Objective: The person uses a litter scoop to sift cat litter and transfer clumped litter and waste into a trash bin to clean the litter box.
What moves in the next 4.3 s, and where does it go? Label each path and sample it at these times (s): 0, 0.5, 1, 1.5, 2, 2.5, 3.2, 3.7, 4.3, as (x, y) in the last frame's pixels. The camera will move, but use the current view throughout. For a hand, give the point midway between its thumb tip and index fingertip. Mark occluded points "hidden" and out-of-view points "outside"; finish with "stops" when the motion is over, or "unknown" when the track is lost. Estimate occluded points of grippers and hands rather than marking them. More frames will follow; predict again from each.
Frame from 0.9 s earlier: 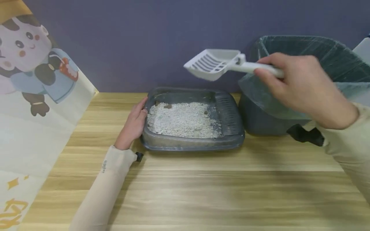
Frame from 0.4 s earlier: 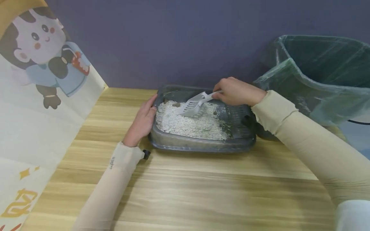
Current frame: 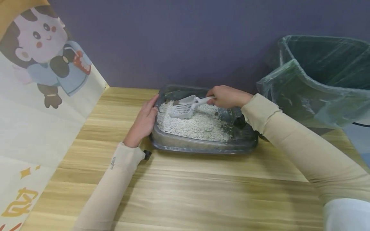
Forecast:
white slotted litter scoop: (193, 105) (190, 105) (189, 105) (189, 109) (187, 114) (185, 118) (203, 126) (186, 126) (201, 111)
brown waste and white litter clumps: (176, 103) (175, 103) (176, 105) (173, 111) (172, 115) (169, 119) (188, 127) (175, 127) (189, 108)
right hand: (208, 101) (205, 104) (204, 105) (204, 106) (202, 112) (204, 118) (223, 122) (207, 129) (221, 118)

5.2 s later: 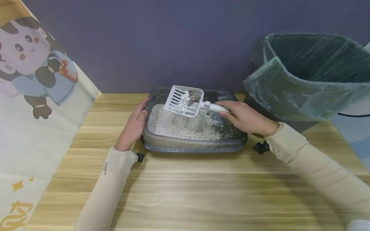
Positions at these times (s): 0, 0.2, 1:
white slotted litter scoop: (199, 104) (201, 100) (214, 80)
brown waste and white litter clumps: (185, 101) (188, 97) (196, 76)
right hand: (219, 109) (221, 106) (242, 89)

